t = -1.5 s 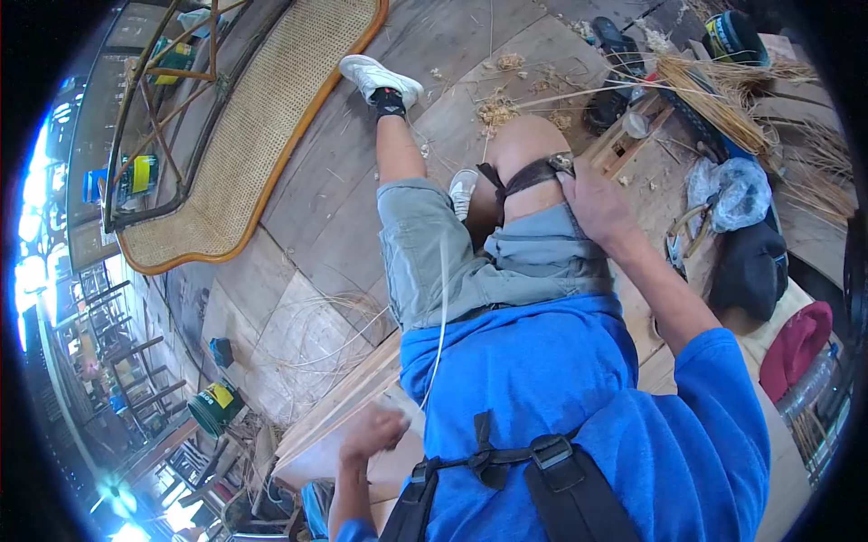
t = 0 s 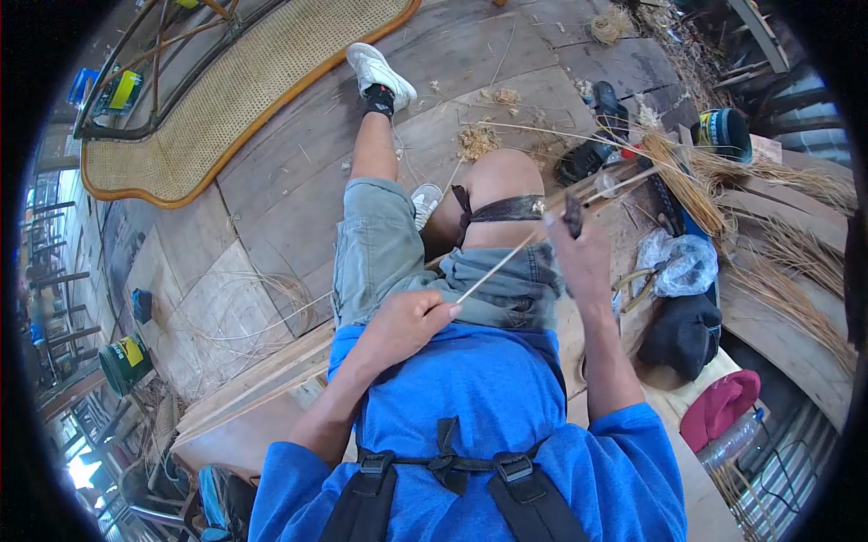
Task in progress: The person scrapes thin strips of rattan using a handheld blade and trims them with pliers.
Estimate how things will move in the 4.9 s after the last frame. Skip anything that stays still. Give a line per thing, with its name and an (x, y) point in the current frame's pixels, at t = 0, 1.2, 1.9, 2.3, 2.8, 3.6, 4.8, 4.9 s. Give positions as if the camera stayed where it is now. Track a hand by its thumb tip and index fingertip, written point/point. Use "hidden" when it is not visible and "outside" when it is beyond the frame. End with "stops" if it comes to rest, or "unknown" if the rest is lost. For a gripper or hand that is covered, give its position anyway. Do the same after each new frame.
black-handled scraping knife: (574, 224) (487, 283) (548, 271) (501, 309) (512, 293) (487, 289) (567, 274) (478, 317)
thin pale rattan strip: (481, 282) (423, 319) (433, 264) (450, 261) (421, 302) (402, 287) (334, 301) (385, 292)
left hand: (454, 309)/(435, 324) (398, 347)/(386, 374) (452, 251)/(459, 268) (449, 266)/(456, 275) (398, 321)/(404, 327) (379, 308)/(381, 303) (324, 321)/(326, 312) (383, 299)/(386, 291)
right hand: (547, 218)/(555, 222) (481, 290)/(482, 270) (557, 241)/(533, 240) (466, 273)/(464, 262) (489, 253)/(483, 249) (472, 236)/(465, 217) (539, 232)/(533, 206) (452, 301)/(438, 262)

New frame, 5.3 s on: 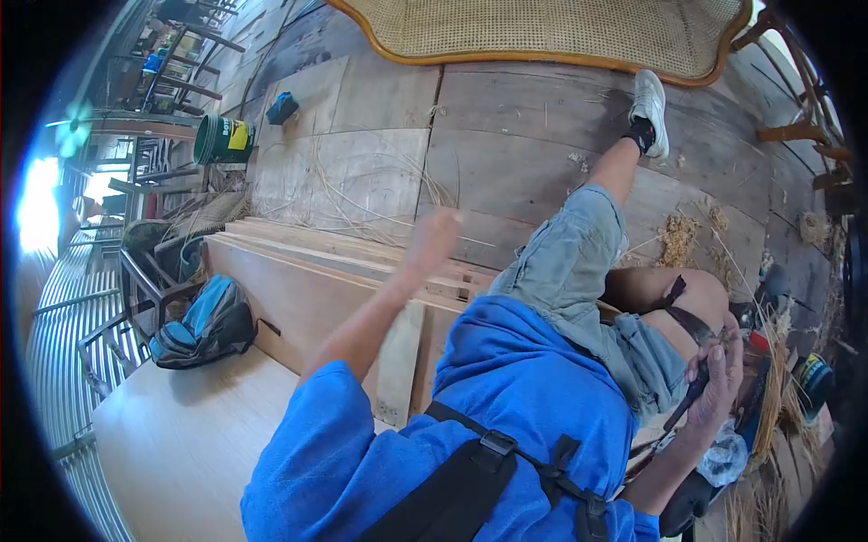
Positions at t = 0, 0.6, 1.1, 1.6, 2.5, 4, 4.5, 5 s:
black-handled scraping knife: (693, 386) (688, 374) (662, 387) (662, 377) (733, 357) hidden (706, 442) (706, 442)
thin tan rattan strip: (732, 264) (732, 264) (808, 315) (826, 353) (764, 329) (749, 339) (755, 339) (803, 356)
left hand: (457, 226)/(456, 218) (457, 210)/(449, 207) (713, 236)/(722, 224) (742, 275)/(735, 269) (555, 241)/(547, 246) (662, 295)/(659, 301) (669, 323)/(671, 326) (707, 330)/(726, 298)
right hand: (721, 345)/(722, 321) (719, 343)/(699, 329) (707, 370)/(687, 364) (718, 376)/(701, 367) (763, 336)/(760, 338) (698, 398)/(696, 403) (660, 436)/(673, 439) (643, 450)/(660, 456)

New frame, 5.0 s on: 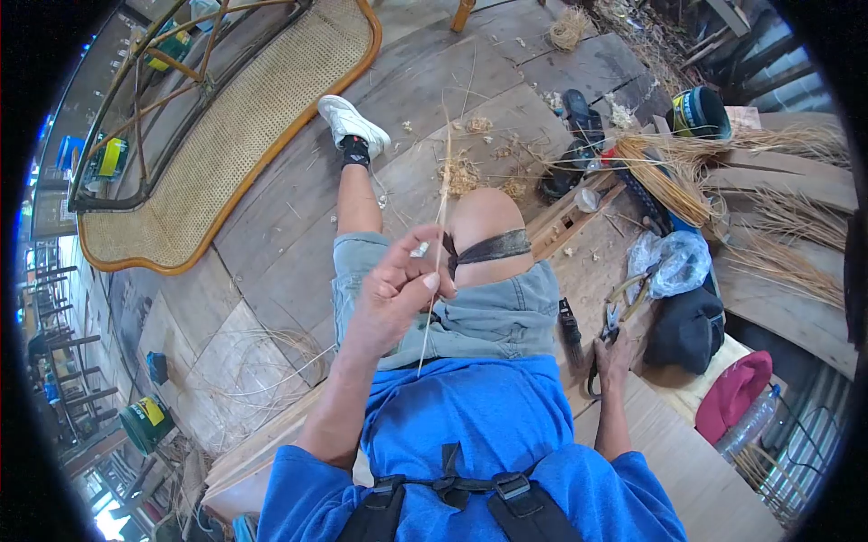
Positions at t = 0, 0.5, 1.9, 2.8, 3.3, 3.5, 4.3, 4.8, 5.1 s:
black-handled scraping knife: (570, 332) (570, 332) (570, 332) (570, 332) (570, 332) (570, 332) (572, 326) (543, 270) (545, 254)
thin tan rattan strip: (441, 237) (478, 256) (486, 252) (484, 252) (485, 256) (455, 242) (476, 284) (494, 256) (492, 253)
black-handled metal cutting pliers: (606, 341) (586, 336) (578, 268) (580, 267) (566, 264) (588, 282) (605, 345) stops
left hand: (435, 280)/(435, 231) (462, 271)/(463, 266) (450, 280)/(457, 285) (466, 265)/(469, 269) (471, 267)/(476, 269) (460, 231)/(464, 225) (456, 307)/(456, 310) (478, 275)/(467, 289) (472, 287)/(459, 302)
right hand: (599, 343)/(621, 328) (569, 337)/(582, 329) (560, 246)/(559, 255) (564, 243)/(564, 258) (548, 272)/(561, 264) (571, 286)/(584, 283) (567, 325)/(579, 308) (525, 254)/(531, 249) (528, 245)/(537, 248)

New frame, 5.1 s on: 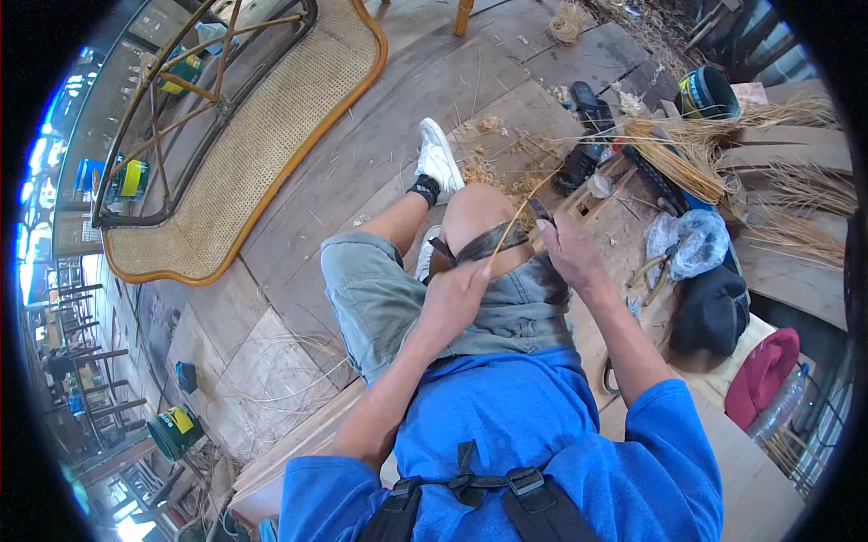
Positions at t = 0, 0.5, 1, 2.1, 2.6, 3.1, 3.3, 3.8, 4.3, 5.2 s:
black-handled scraping knife: (545, 221) (511, 239) (508, 248) (509, 248) (523, 235) (528, 237) (527, 234) (524, 243) (521, 241) (499, 311)
thin tan rattan strip: (505, 237) (473, 281) (459, 291) (460, 298) (455, 327) (491, 261) (460, 299) (502, 253) (454, 325) (437, 336)
left hand: (487, 271)/(475, 287) (409, 383)/(402, 399) (434, 291)/(427, 292) (434, 301)/(427, 301) (421, 369)/(409, 381) (491, 259)/(479, 273) (426, 349)/(414, 363) (505, 246)/(495, 265) (402, 410)/(393, 433) (395, 398)/(393, 414)
right hand: (539, 227)/(549, 231) (515, 246)/(525, 244) (509, 255)/(523, 252) (511, 254)/(522, 247) (523, 243)/(535, 240) (529, 242)/(544, 244) (526, 239)/(542, 243) (523, 244)/(538, 248) (519, 246)/(534, 249) (486, 261)/(469, 282)

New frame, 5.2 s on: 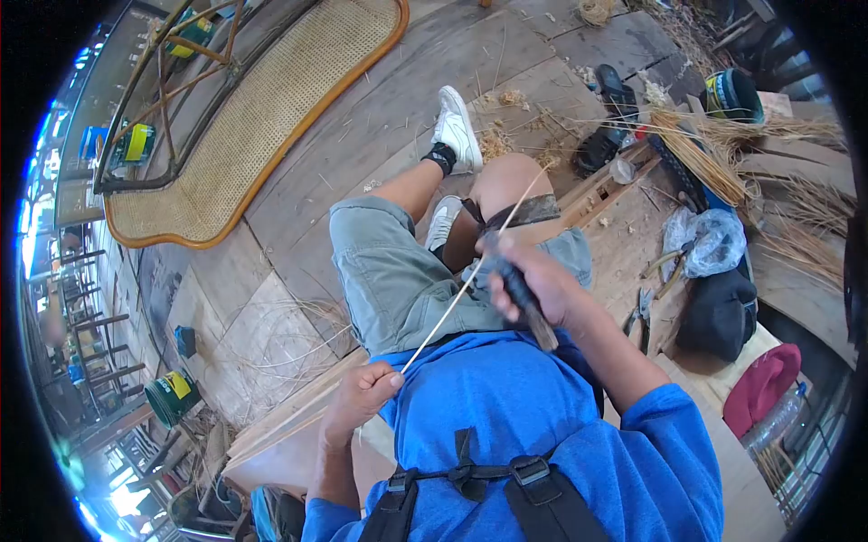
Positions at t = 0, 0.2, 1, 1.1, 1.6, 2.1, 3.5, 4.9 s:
black-handled scraping knife: (518, 291) (536, 262) (574, 205) (525, 256) (512, 179) (551, 175) (608, 75) (494, 177)
thin tan rattan strip: (448, 312) (446, 305) (375, 331) (387, 315) (418, 127) (497, 201) (504, 159) (476, 150)
left hand: (400, 375)/(396, 391) (396, 357)/(391, 349) (432, 305)/(435, 305) (470, 322)/(463, 321) (507, 293)/(486, 256) (446, 263)/(445, 260) (441, 239)/(439, 250) (449, 169)/(464, 180)
right hand: (507, 237)/(486, 257) (527, 213)/(505, 229) (547, 165)/(542, 175) (484, 238)/(480, 248) (479, 183)/(481, 186) (560, 103)/(551, 113) (577, 31)/(593, 48) (488, 149)/(491, 165)

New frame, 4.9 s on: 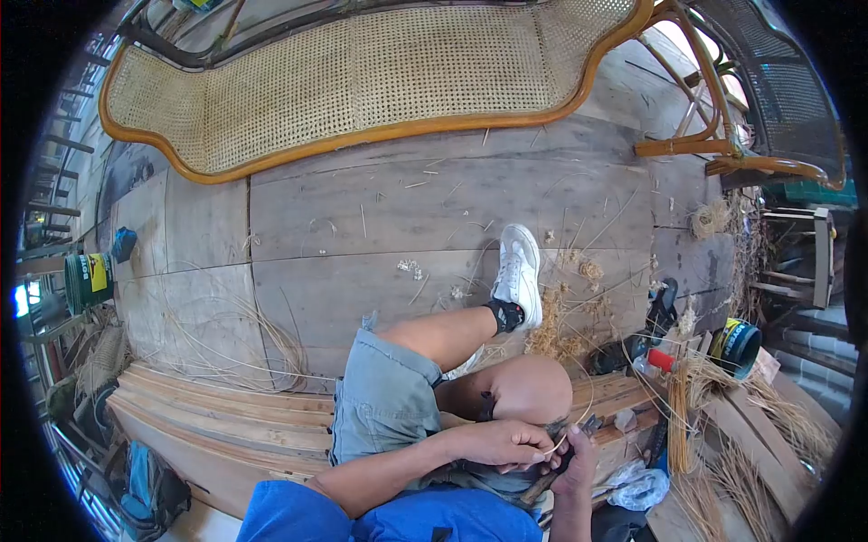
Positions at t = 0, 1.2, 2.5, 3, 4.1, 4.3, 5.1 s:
black-handled scraping knife: (562, 458) (553, 486) (559, 468) stops
thin tan rattan strip: (570, 434) (548, 472) (512, 486) (539, 464) (502, 486) (483, 502) (520, 477)
left hand: (544, 459)/(544, 465) (527, 488)/(512, 477) (436, 534)/(417, 536) (524, 477)/(502, 477) (444, 519)/(422, 516) outside (470, 511)/(447, 508)
right hand: (574, 428)/(565, 439) (574, 459)/(570, 466) (554, 475)/(568, 461) (550, 473)/(563, 463) (554, 467)/(566, 460) (554, 471)/(565, 460) (549, 475)/(559, 470)

